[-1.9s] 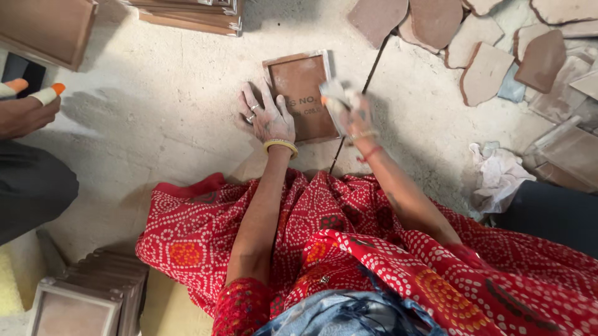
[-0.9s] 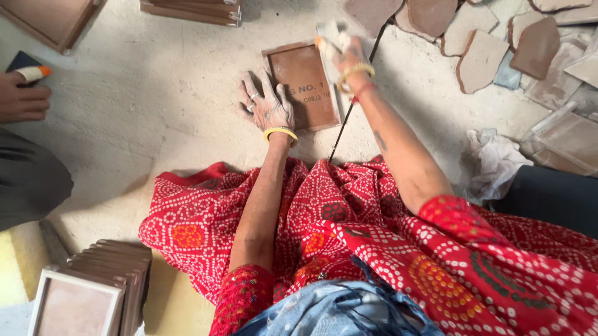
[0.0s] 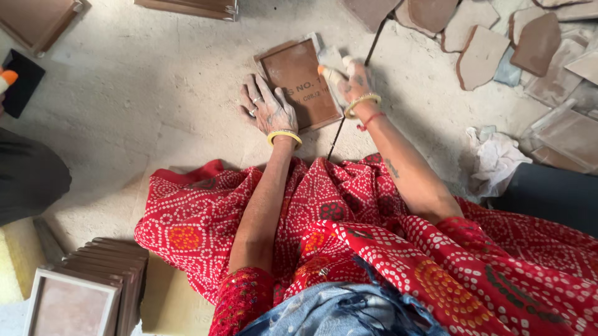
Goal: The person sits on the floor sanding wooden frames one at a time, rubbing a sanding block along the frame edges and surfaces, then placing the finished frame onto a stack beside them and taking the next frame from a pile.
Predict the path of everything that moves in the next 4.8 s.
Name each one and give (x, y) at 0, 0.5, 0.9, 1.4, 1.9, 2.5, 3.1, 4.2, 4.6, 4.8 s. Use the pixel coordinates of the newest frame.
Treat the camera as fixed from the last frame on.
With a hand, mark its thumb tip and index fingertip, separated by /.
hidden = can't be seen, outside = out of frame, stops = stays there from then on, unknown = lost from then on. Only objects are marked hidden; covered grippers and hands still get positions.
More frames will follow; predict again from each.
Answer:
brown wooden frame with printed backing: (299, 85) (301, 90) (299, 83) (278, 69) (297, 74) (300, 86) stops
grey sanding block: (335, 73) (325, 50) (335, 83) (365, 113) (366, 112) (344, 75) (334, 41) (343, 80) (338, 55) (333, 40)
left hand: (279, 85)/(255, 70) (280, 89)/(257, 73) (280, 79)/(253, 61) (265, 73)/(227, 65) (267, 85)/(244, 73) (262, 74)/(240, 51) (262, 74)/(243, 54) (263, 74)/(245, 55) (263, 73)/(244, 52) (264, 70)/(243, 50)
right hand: (331, 78)/(345, 57) (320, 40)/(334, 22) (332, 77)/(345, 64) (359, 106)/(375, 89) (358, 101)/(374, 90) (343, 67)/(355, 50) (335, 43)/(349, 26) (340, 66)/(352, 50) (332, 38)/(348, 19) (331, 40)/(344, 26)

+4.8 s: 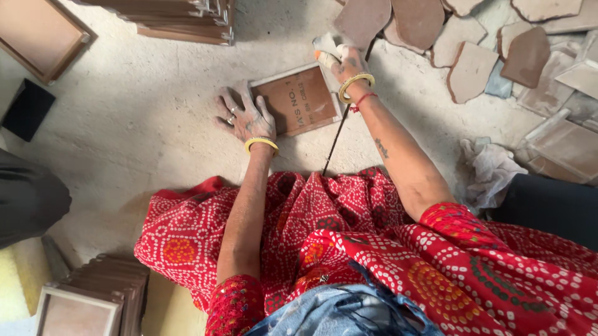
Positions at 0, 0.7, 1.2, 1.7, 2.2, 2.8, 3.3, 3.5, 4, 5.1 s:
brown wooden frame with printed backing: (295, 101) (295, 100) (294, 96) (295, 100) (299, 92) (284, 88) (284, 96) (290, 103) (296, 108) (299, 108)
grey sanding block: (328, 58) (331, 65) (349, 121) (330, 67) (354, 130) (351, 120) (333, 121) (339, 123) (331, 102) (345, 110)
left hand: (261, 89)/(241, 71) (261, 91)/(242, 73) (260, 88)/(240, 70) (258, 94)/(238, 75) (267, 78)/(249, 57) (264, 94)/(240, 80) (257, 69)/(233, 54) (266, 79)/(238, 65) (269, 88)/(244, 75) (272, 91)/(248, 78)
right hand: (326, 58)/(338, 44) (326, 58)/(342, 42) (345, 116)/(357, 102) (326, 63)/(334, 40) (350, 125)/(361, 104) (338, 114)/(347, 110) (323, 114)/(339, 103) (338, 121)/(351, 102) (327, 99)/(337, 80) (341, 103)/(341, 94)

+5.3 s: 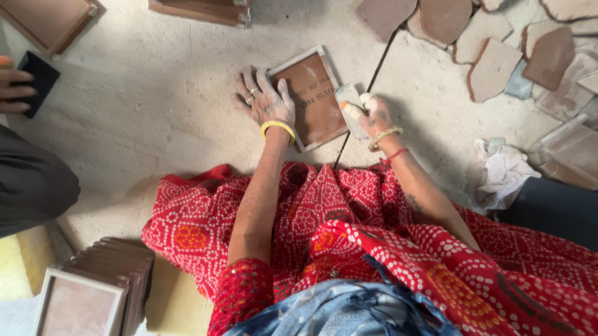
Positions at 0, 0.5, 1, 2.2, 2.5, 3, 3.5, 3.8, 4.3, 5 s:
grey sanding block: (352, 110) (333, 68) (329, 64) (326, 58) (318, 45) (318, 46) (350, 111) (318, 48) (369, 129) (356, 111)
left hand: (283, 78)/(260, 64) (283, 78)/(261, 64) (283, 77)/(261, 63) (281, 77)/(261, 64) (281, 76)/(261, 63) (280, 76)/(259, 63) (278, 74)/(258, 59) (279, 76)/(259, 61) (278, 56)/(259, 43) (280, 74)/(259, 53)
right hand: (353, 110)/(364, 93) (334, 66)/(342, 43) (327, 52)/(335, 22) (324, 57)/(330, 30) (322, 45)/(331, 27) (321, 45)/(331, 22) (350, 105)/(360, 83) (323, 49)/(329, 27) (360, 124)/(364, 113) (352, 105)/(365, 99)

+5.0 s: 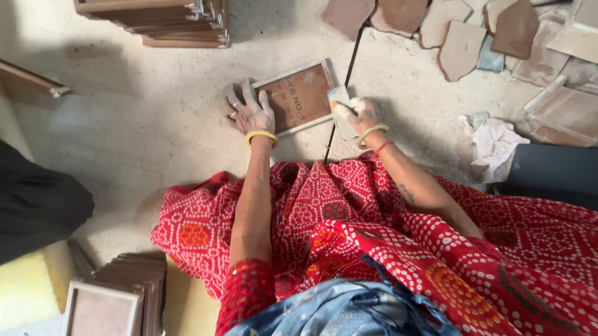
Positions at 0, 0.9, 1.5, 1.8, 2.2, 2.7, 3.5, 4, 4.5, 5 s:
brown wooden frame with printed backing: (295, 99) (297, 103) (299, 105) (298, 104) (297, 98) (299, 104) (298, 98) (311, 100) (313, 110) (311, 103)
grey sanding block: (343, 112) (324, 59) (334, 88) (324, 62) (360, 123) (324, 65) (344, 111) (356, 115) (343, 112) (343, 107)
left hand: (265, 87)/(245, 72) (264, 93)/(247, 81) (265, 94)/(249, 84) (265, 92)/(248, 82) (263, 88)/(246, 78) (264, 97)/(248, 86) (265, 89)/(251, 78) (289, 123)/(277, 124) (292, 106)/(275, 93) (290, 94)/(272, 79)
right hand: (337, 107)/(349, 99) (327, 59)/(338, 52) (333, 77)/(340, 61) (328, 64)/(335, 47) (354, 119)/(359, 109) (327, 65)/(335, 47) (344, 108)/(350, 96) (354, 111)/(367, 100) (343, 104)/(352, 89) (339, 99)/(348, 86)

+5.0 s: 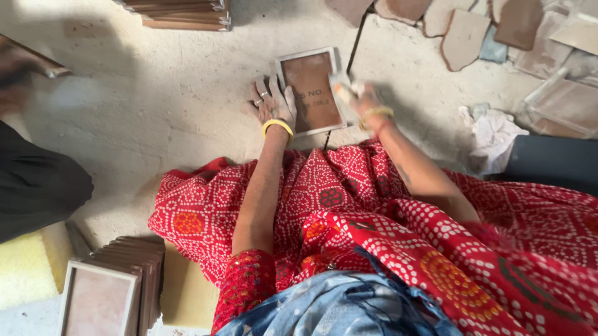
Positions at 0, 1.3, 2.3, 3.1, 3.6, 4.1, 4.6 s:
brown wooden frame with printed backing: (311, 92) (284, 94) stops
grey sanding block: (344, 97) (318, 106) (310, 94) (309, 92) (302, 79) (320, 109) (322, 112)
left hand: (290, 82)/(272, 67) (284, 86)/(249, 50) stops
right hand: (340, 89)/(349, 76) (317, 110)/(324, 107) (306, 86)/(309, 87) (313, 93)/(310, 85) (299, 76)/(303, 58) (318, 109)/(315, 95) (326, 113)/(317, 92)

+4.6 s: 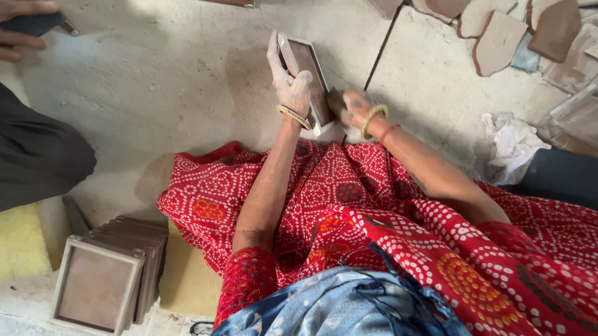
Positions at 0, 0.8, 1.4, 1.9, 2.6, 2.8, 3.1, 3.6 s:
grey sanding block: (336, 105) (337, 103) (332, 86) (347, 86) (335, 82) (323, 45) (349, 82) (360, 78)
right hand: (340, 106)/(333, 83) (334, 103)/(331, 91) (338, 89)/(337, 69) (335, 106)/(342, 84) (337, 98)/(343, 80) (322, 78)/(339, 57) (331, 96)/(341, 87) (330, 84)/(337, 81)

